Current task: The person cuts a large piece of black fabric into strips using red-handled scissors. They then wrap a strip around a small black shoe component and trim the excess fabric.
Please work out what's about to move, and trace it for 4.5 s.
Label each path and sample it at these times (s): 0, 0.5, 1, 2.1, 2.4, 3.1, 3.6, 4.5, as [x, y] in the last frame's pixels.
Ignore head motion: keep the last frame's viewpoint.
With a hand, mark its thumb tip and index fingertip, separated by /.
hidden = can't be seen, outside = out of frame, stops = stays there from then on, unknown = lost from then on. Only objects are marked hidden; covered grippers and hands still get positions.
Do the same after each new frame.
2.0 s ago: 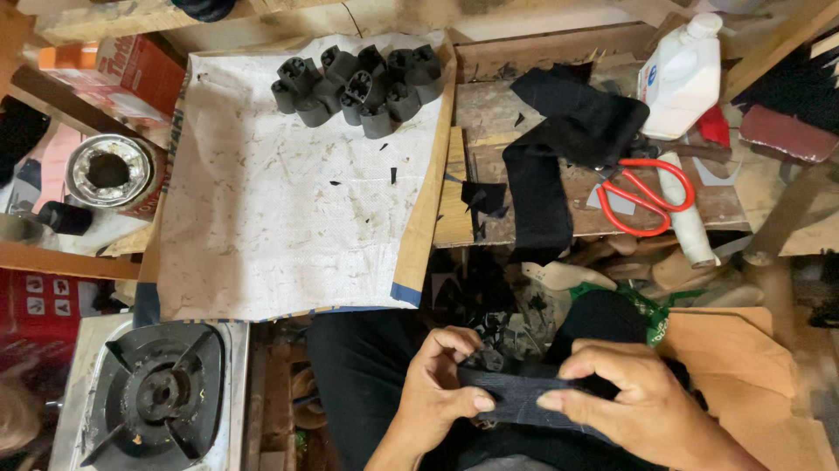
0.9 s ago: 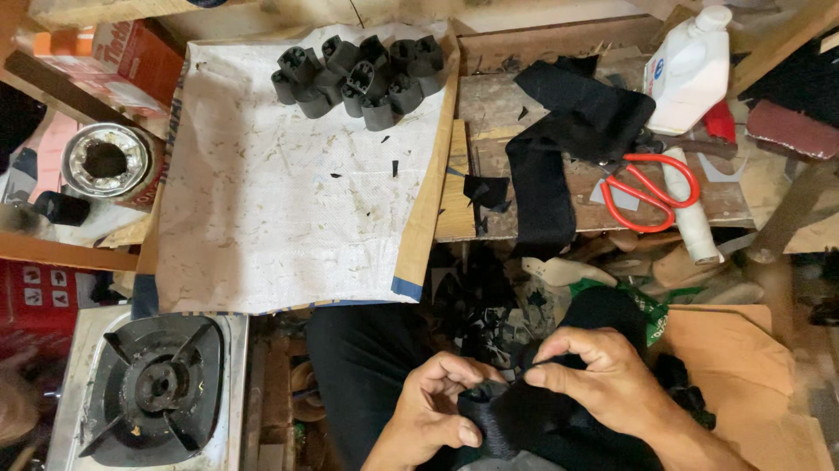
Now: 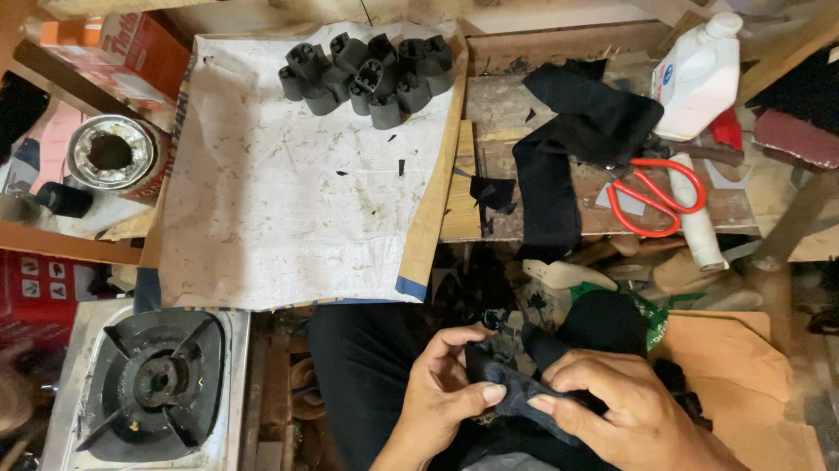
red-handled scissors: [640, 187] [640, 187] [640, 187] [640, 187] [640, 187] [640, 187] [640, 187] [609, 323]
short black fabric strip: [522, 392] [522, 400] [524, 401] [520, 343] [528, 318] [523, 317] [519, 309] [488, 286]
small black shoe heel block: [488, 360] [492, 367] [498, 376] [491, 300] [493, 291] [489, 293] [480, 287] [450, 269]
left hand: [499, 394]/[484, 341] [500, 400]/[483, 347] [492, 409]/[497, 346] [503, 328]/[485, 275] [500, 325]/[490, 273] [504, 322]/[493, 259] [488, 310]/[477, 253] [448, 288]/[437, 244]
right hand: [542, 407]/[561, 397] [547, 399]/[561, 387] [533, 378]/[545, 368] [535, 351]/[546, 334] [540, 305]/[546, 294] [510, 299]/[513, 288] [511, 275]/[513, 272] [622, 361]/[625, 357]

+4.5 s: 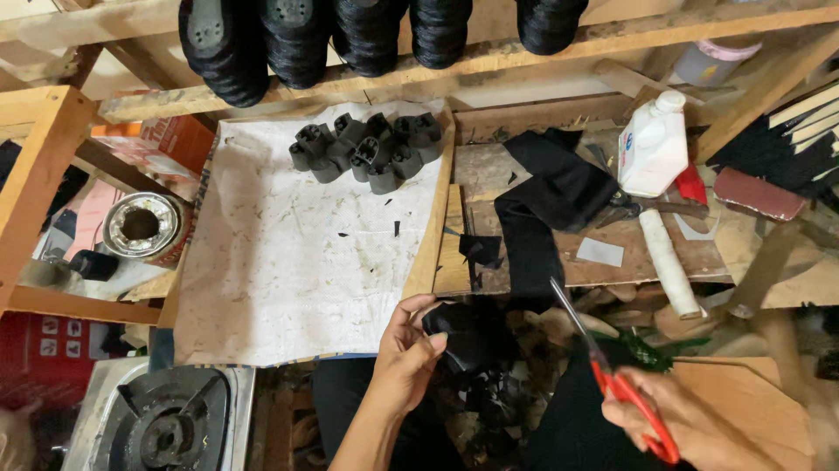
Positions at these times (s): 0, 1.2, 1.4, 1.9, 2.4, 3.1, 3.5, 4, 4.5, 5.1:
red-handled scissors: [606, 372] [531, 444] [531, 443] [527, 440] [518, 439] [528, 444] [532, 450] [520, 440] [525, 439] [534, 429]
short black fabric strip: [480, 338] [476, 351] [476, 355] [472, 353] [479, 372] [478, 375] [477, 377] [489, 388] [488, 390] [494, 400]
small black shoe heel block: [443, 322] [439, 340] [438, 345] [433, 343] [444, 358] [438, 358] [439, 360] [453, 372] [454, 373] [464, 377]
left hand: [441, 341]/[431, 298] [448, 361]/[435, 316] [448, 371]/[437, 320] [440, 371]/[430, 312] [451, 387]/[446, 326] [446, 386]/[442, 327] [446, 389]/[444, 329] [464, 403]/[464, 344] [465, 403]/[467, 350] [477, 407]/[480, 338]
right hand: [622, 411]/[627, 407] outside/[535, 465] outside/[530, 462] [539, 448]/[528, 465] [532, 465]/[523, 470] [539, 465]/outside outside [540, 470]/[518, 460] [544, 467]/outside [549, 458]/[534, 459]

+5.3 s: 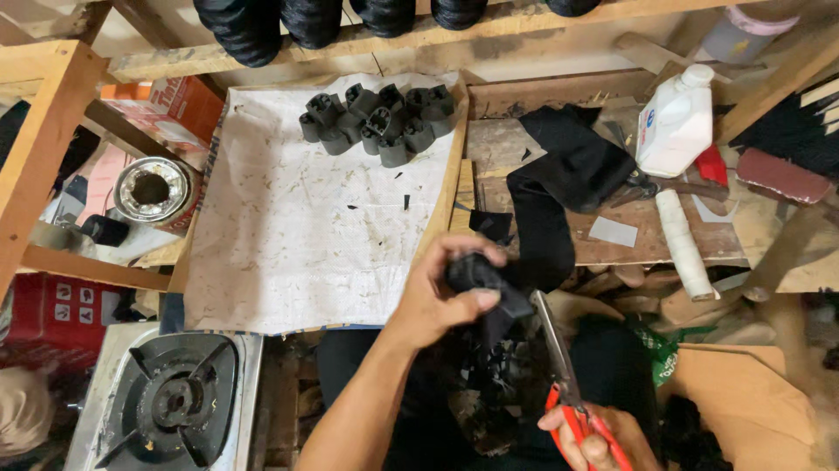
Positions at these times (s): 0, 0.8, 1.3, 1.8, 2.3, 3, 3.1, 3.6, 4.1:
red-handled scissors: [566, 390] [580, 340] [570, 340] [573, 336] [564, 351] [549, 393] [547, 400] [539, 398] [537, 400]
short black fabric strip: [505, 307] [461, 227] stops
small black shoe heel block: [471, 275] [479, 311] [495, 341] [501, 352] [497, 354] [448, 330] [446, 331] [460, 333] [470, 339]
left hand: [492, 303]/[483, 243] [481, 338]/[476, 285] [498, 367]/[497, 319] [504, 370]/[501, 335] [505, 373]/[498, 321] [462, 348]/[436, 305] [462, 349]/[429, 302] [471, 351]/[445, 305] [484, 363]/[457, 310]
right hand: [592, 444]/[557, 422] [540, 372]/[551, 349] [524, 358]/[540, 330] [528, 359]/[542, 337] [523, 362]/[536, 342] [537, 426]/[550, 380] [539, 441]/[551, 387] [529, 440]/[546, 400] [524, 435]/[550, 414]

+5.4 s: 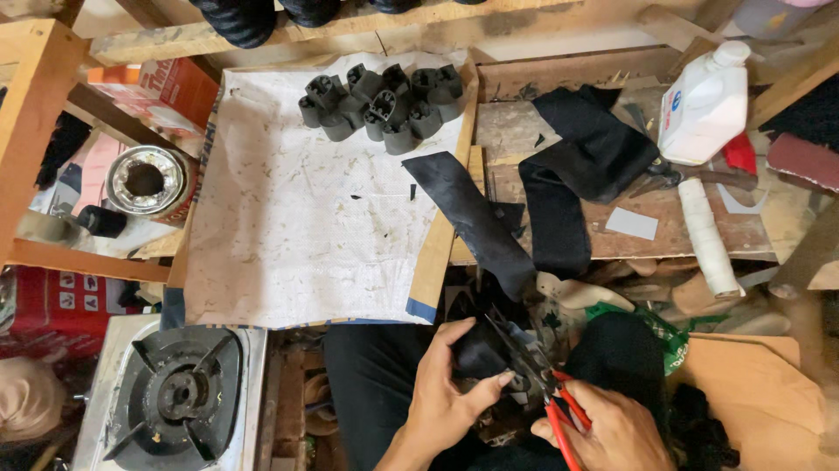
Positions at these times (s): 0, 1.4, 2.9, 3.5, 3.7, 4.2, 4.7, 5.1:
red-handled scissors: [548, 392] [554, 396] [561, 379] [559, 376] [560, 379] [561, 379] [567, 388] [561, 382]
left hand: [507, 379]/[472, 323] [491, 387]/[484, 330] [466, 349]/[488, 314] [489, 372]/[483, 317] [482, 370]/[484, 319] [462, 354]/[493, 331] [448, 342]/[488, 343] [463, 352]/[487, 329]
right hand: [537, 430]/[552, 380] [549, 441]/[557, 394] [557, 425]/[573, 391] [547, 422]/[563, 365] [557, 430]/[571, 384] [557, 428]/[569, 380] [569, 427]/[578, 400] [562, 433]/[571, 393]

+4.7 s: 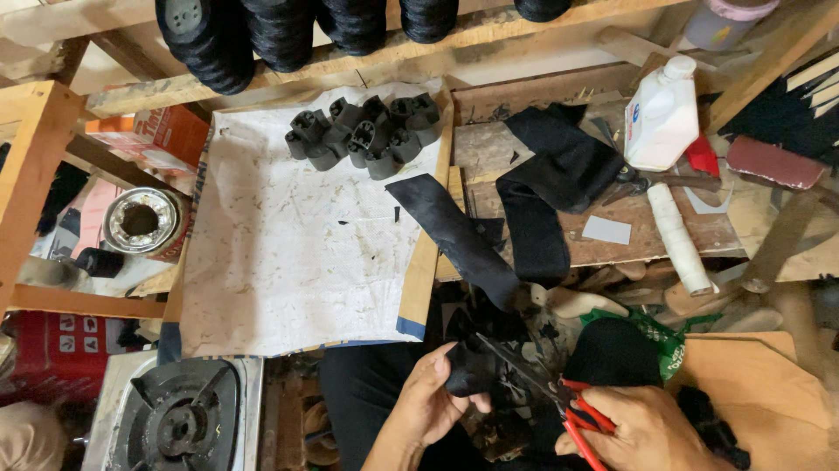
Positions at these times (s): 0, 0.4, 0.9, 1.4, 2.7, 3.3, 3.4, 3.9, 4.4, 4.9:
red-handled scissors: [561, 396] [555, 390] [562, 387] [554, 388] [550, 386] [550, 390] [556, 386] [545, 377] [545, 370] [548, 360]
small black shoe heel block: [471, 369] [474, 364] [473, 369] [458, 347] [470, 365] [474, 371] [476, 368] [472, 359] [479, 352] [481, 349]
left hand: [438, 357]/[479, 355] [452, 366]/[476, 342] [444, 367]/[477, 353] [423, 347]/[463, 326] [436, 345]/[473, 346] [440, 344]/[484, 351] [438, 340]/[481, 339] [459, 341]/[490, 344] [471, 339]/[482, 331] [480, 347]/[479, 321]
right hand: [566, 435]/[573, 407] [559, 442]/[565, 401] [567, 425]/[572, 411] [551, 435]/[558, 388] [551, 436]/[554, 378] [559, 432]/[569, 403] [562, 415]/[568, 397] [529, 404]/[540, 389] [529, 395]/[540, 388] [529, 389]/[539, 377]

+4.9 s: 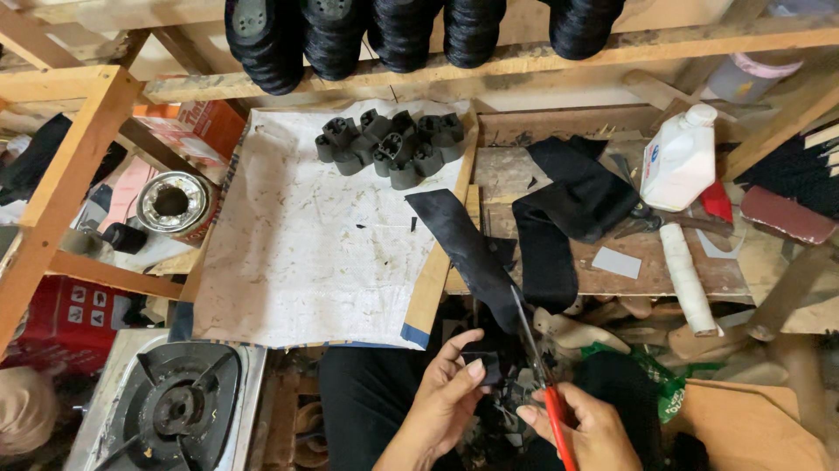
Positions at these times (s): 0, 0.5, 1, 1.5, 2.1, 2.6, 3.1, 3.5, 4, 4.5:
red-handled scissors: [547, 386] [539, 385] [544, 393] [546, 398] [546, 399] [555, 398] [557, 401] [554, 396] [547, 404] [567, 356]
left hand: [481, 363]/[483, 338] [495, 386]/[489, 342] [488, 374]/[477, 330] [490, 378]/[479, 325] [494, 382]/[489, 334] [485, 382]/[488, 329] [484, 390]/[492, 337] [499, 373]/[470, 330] [506, 381]/[478, 336] [486, 370]/[480, 324]
right hand: [525, 412]/[536, 401] [519, 414]/[535, 390] [541, 436]/[557, 379] [558, 434]/[556, 395] [543, 444]/[556, 403] [546, 445]/[559, 389] [561, 452]/[562, 430] [546, 435]/[569, 380] [552, 440]/[559, 401] [552, 381]/[581, 369]

